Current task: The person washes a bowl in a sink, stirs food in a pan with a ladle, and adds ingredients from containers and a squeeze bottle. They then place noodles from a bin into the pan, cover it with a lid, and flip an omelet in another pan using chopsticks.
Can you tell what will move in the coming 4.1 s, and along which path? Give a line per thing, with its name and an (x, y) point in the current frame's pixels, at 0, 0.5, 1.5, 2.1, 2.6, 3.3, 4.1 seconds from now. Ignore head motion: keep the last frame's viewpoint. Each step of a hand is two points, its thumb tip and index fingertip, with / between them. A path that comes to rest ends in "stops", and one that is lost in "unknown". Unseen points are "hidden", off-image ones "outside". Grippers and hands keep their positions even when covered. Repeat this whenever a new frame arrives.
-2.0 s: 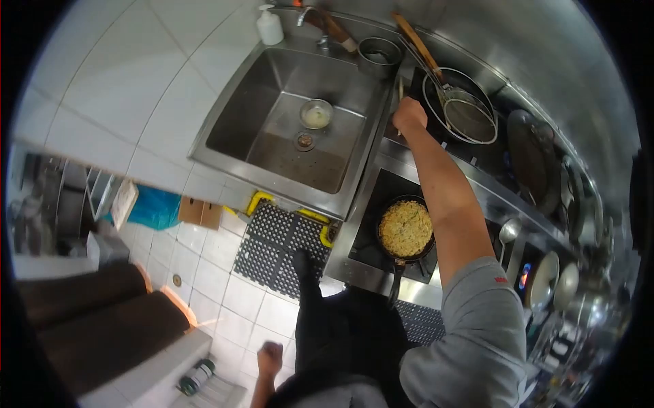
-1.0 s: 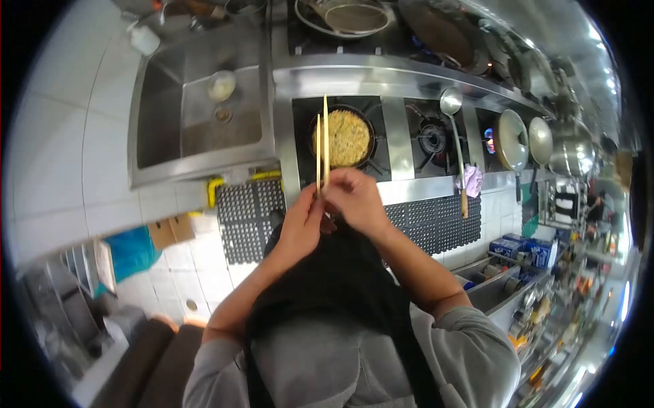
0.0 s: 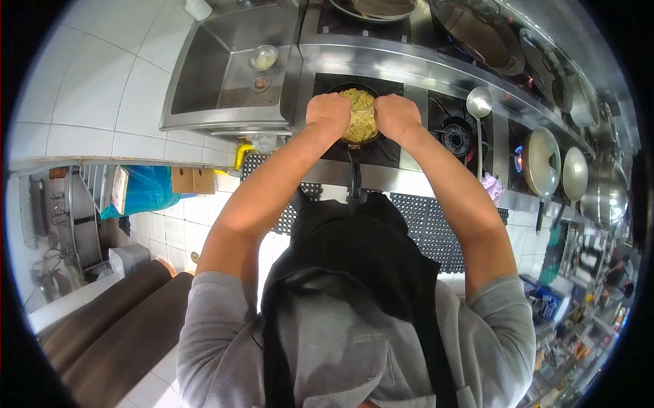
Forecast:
wooden chopstick: (356, 112) (346, 112) (337, 126) (329, 113) (332, 108) (348, 109) (366, 111)
wooden chopstick: (368, 112) (377, 117) (344, 128) (346, 125) (357, 116) (379, 104) (386, 114)
left hand: (337, 111)/(336, 112) (326, 110)/(327, 112) (313, 126)/(315, 124) (311, 116)/(312, 115) (317, 106)/(317, 107) (339, 102)/(339, 101) (347, 115)/(351, 112)
right hand: (382, 112)/(384, 114) (398, 122)/(399, 123) (361, 131)/(364, 133) (365, 133)/(366, 134) (373, 124)/(375, 125) (389, 112)/(391, 112) (402, 118)/(403, 118)

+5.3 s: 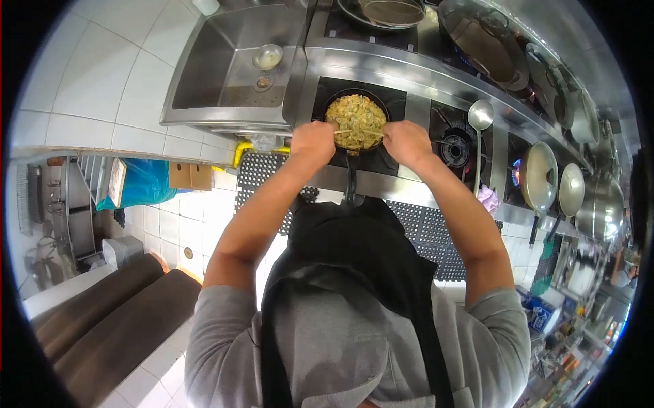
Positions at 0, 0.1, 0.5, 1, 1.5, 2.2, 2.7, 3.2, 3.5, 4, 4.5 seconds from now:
wooden chopstick: (341, 132) (334, 133) (329, 134) (320, 129) (340, 114) (337, 109) (323, 113) (350, 113) (344, 110) (350, 100) (355, 135)
wooden chopstick: (375, 133) (379, 134) (374, 133) (373, 140) (355, 116) (347, 113) (351, 131) (379, 119) (378, 118) (383, 108) (387, 128)
left hand: (323, 137)/(326, 136) (317, 136)/(319, 135) (313, 136)/(315, 134) (304, 134)/(307, 131) (319, 113)/(318, 113) (317, 112)/(318, 109) (311, 124)/(312, 121) (333, 117)/(333, 115) (328, 109)/(330, 107) (334, 100)/(335, 99) (339, 135)/(342, 134)
right hand: (391, 137)/(392, 138) (396, 138)/(398, 139) (389, 139)/(389, 138) (387, 145)/(388, 146) (371, 118)/(372, 119) (361, 118)/(362, 116) (368, 141)/(368, 141) (395, 126)/(395, 127) (397, 124)/(397, 124) (396, 113)/(396, 113) (402, 132)/(403, 132)

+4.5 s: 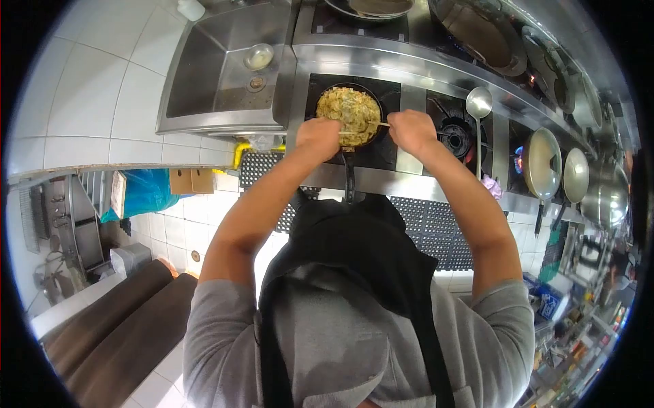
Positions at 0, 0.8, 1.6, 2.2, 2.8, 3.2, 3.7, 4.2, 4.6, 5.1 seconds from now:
wooden chopstick: (347, 133) (313, 133) (320, 109) (320, 100) (322, 125) (320, 127) (331, 112) (342, 124) (349, 155) (358, 158)
wooden chopstick: (380, 123) (359, 135) (364, 95) (351, 100) (347, 136) (364, 118) (362, 117) (376, 123) (384, 125) (394, 128)
left hand: (331, 134)/(334, 132) (296, 130)/(299, 130) (304, 111)/(307, 109) (304, 104)/(305, 104) (304, 131)/(306, 129) (306, 131)/(308, 129) (315, 115)/(316, 115) (327, 130)/(329, 127) (338, 167)/(328, 168) (365, 184)/(351, 188)
right hand: (395, 127)/(397, 127) (373, 138)/(374, 140) (372, 107)/(374, 106) (361, 109)/(362, 107) (362, 140)/(363, 139) (376, 125)/(375, 123) (375, 123)/(377, 121) (391, 128)/(394, 128) (403, 133)/(402, 133) (411, 137)/(411, 134)

